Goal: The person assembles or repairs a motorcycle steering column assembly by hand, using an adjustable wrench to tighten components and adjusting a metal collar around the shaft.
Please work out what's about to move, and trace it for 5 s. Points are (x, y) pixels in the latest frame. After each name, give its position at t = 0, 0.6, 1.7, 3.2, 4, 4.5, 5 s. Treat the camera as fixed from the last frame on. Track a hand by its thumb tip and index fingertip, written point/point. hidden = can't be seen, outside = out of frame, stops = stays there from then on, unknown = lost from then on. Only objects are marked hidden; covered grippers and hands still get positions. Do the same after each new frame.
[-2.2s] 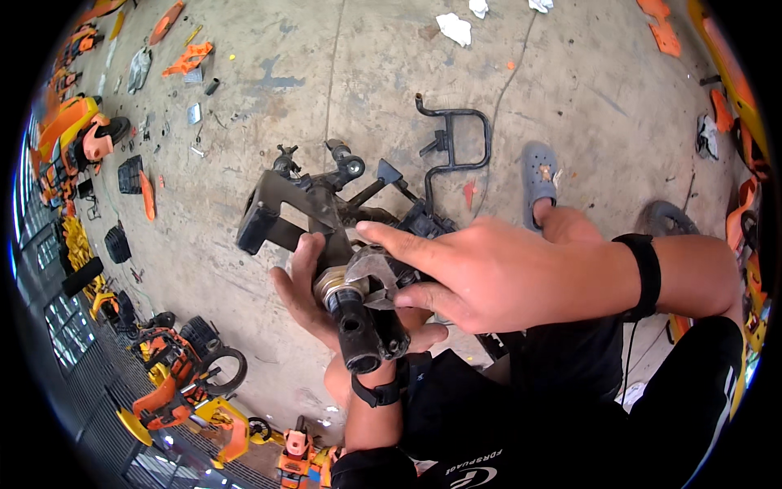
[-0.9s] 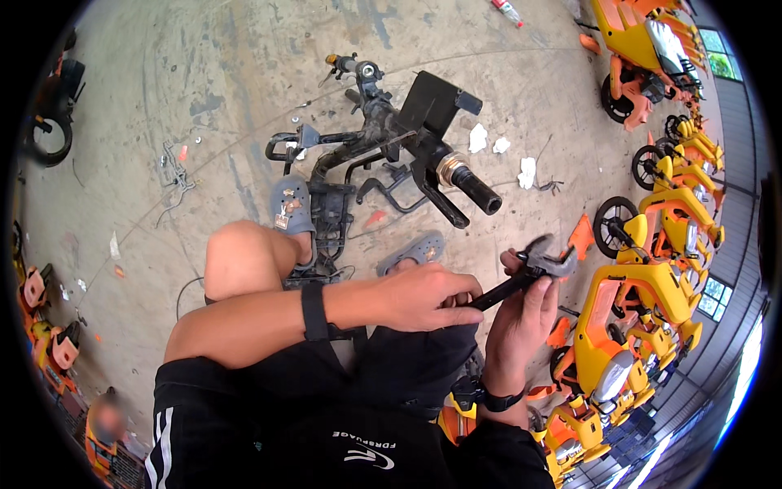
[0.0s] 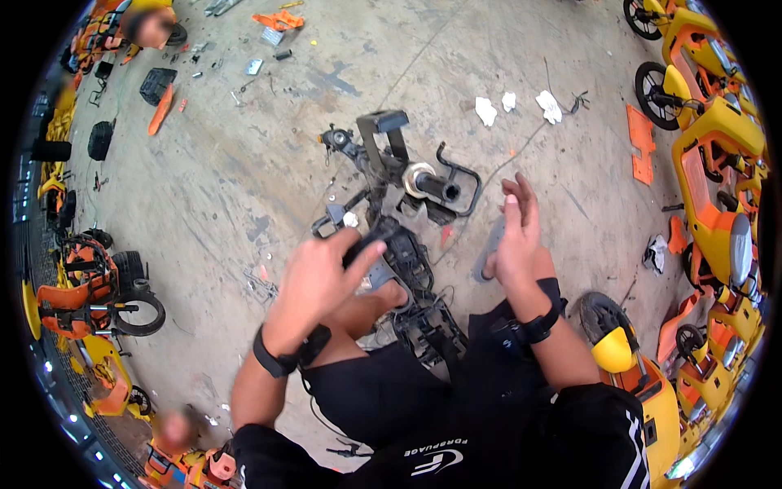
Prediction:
black adjustable wrench: (373, 240) (354, 212) (353, 219) (324, 151) (327, 146) (292, 282) (396, 276)
left hand: (375, 247)/(348, 253) (381, 220)/(336, 220) (375, 226)/(337, 232) (368, 206)/(346, 158) (363, 210)/(356, 135) (290, 238)/(297, 274) (404, 241)/(411, 262)
right hand: (513, 200)/(514, 179) (480, 161)/(470, 138) (462, 168)/(443, 147) (460, 169)/(444, 148) (437, 169)/(418, 153) (479, 219)/(471, 206) (541, 288)/(531, 282)

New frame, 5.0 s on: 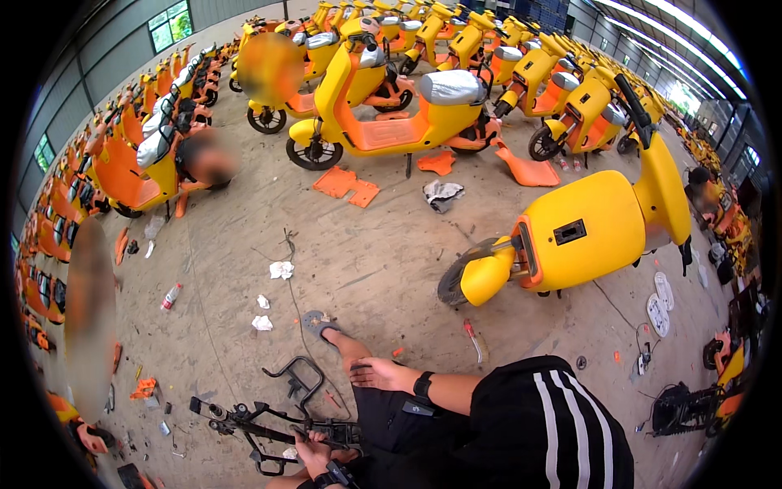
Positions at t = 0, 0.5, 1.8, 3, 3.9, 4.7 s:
black adjustable wrench: (313, 449) (317, 450) (312, 446) (323, 439) (309, 445) (238, 439)
left hand: (292, 431)/(306, 435) (293, 439)/(311, 437) (296, 434)/(314, 438) (325, 431)/(330, 436) (307, 435)/(310, 439) (233, 426)/(238, 434)
right hand: (360, 360)/(352, 366) (356, 360)/(351, 366) (628, 232)/(646, 238) (629, 229)/(643, 231) (604, 235)/(615, 225) (296, 371)/(293, 362)

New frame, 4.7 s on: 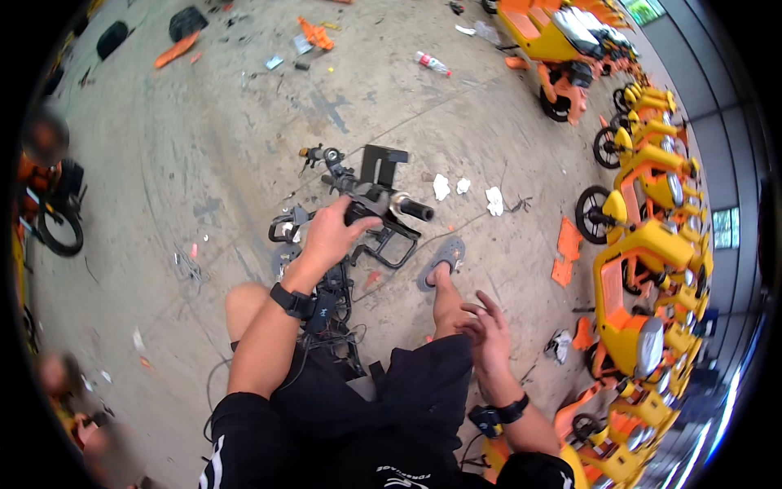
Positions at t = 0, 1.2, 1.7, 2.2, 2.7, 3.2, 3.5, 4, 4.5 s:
black adjustable wrench: (348, 216) (348, 188) (338, 197) (339, 221) (334, 197) (333, 205) (334, 222) (332, 215) (337, 198)
left hand: (376, 216)/(351, 212) (382, 220)/(395, 183) (375, 226)/(383, 185) (381, 234)/(384, 194) (370, 226)/(382, 186) (371, 230)/(379, 191) (378, 234)/(378, 190) (373, 230)/(380, 191) (369, 230)/(378, 186)
right hand: (482, 311)/(478, 294) (481, 211)/(466, 188) (481, 206)/(466, 187) (489, 211)/(472, 189) (479, 210)/(468, 190) (479, 208)/(468, 189) (480, 207)/(468, 190) (475, 206)/(466, 191) (471, 206)/(465, 193)

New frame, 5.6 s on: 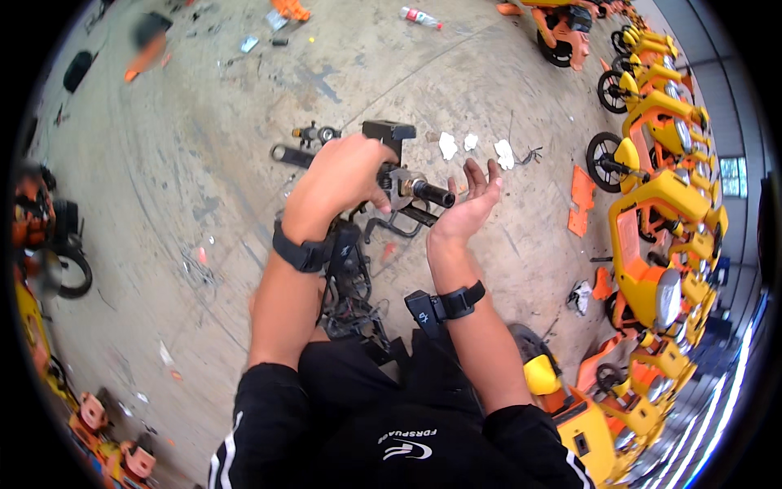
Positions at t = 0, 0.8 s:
black adjustable wrench: (340, 171) (514, 262)
silver steering collar nut: (411, 186) (411, 170)
left hand: (378, 207)/(387, 161) (423, 189)/(414, 182)
right hand: (504, 184)/(490, 163) (518, 260)/(509, 263)

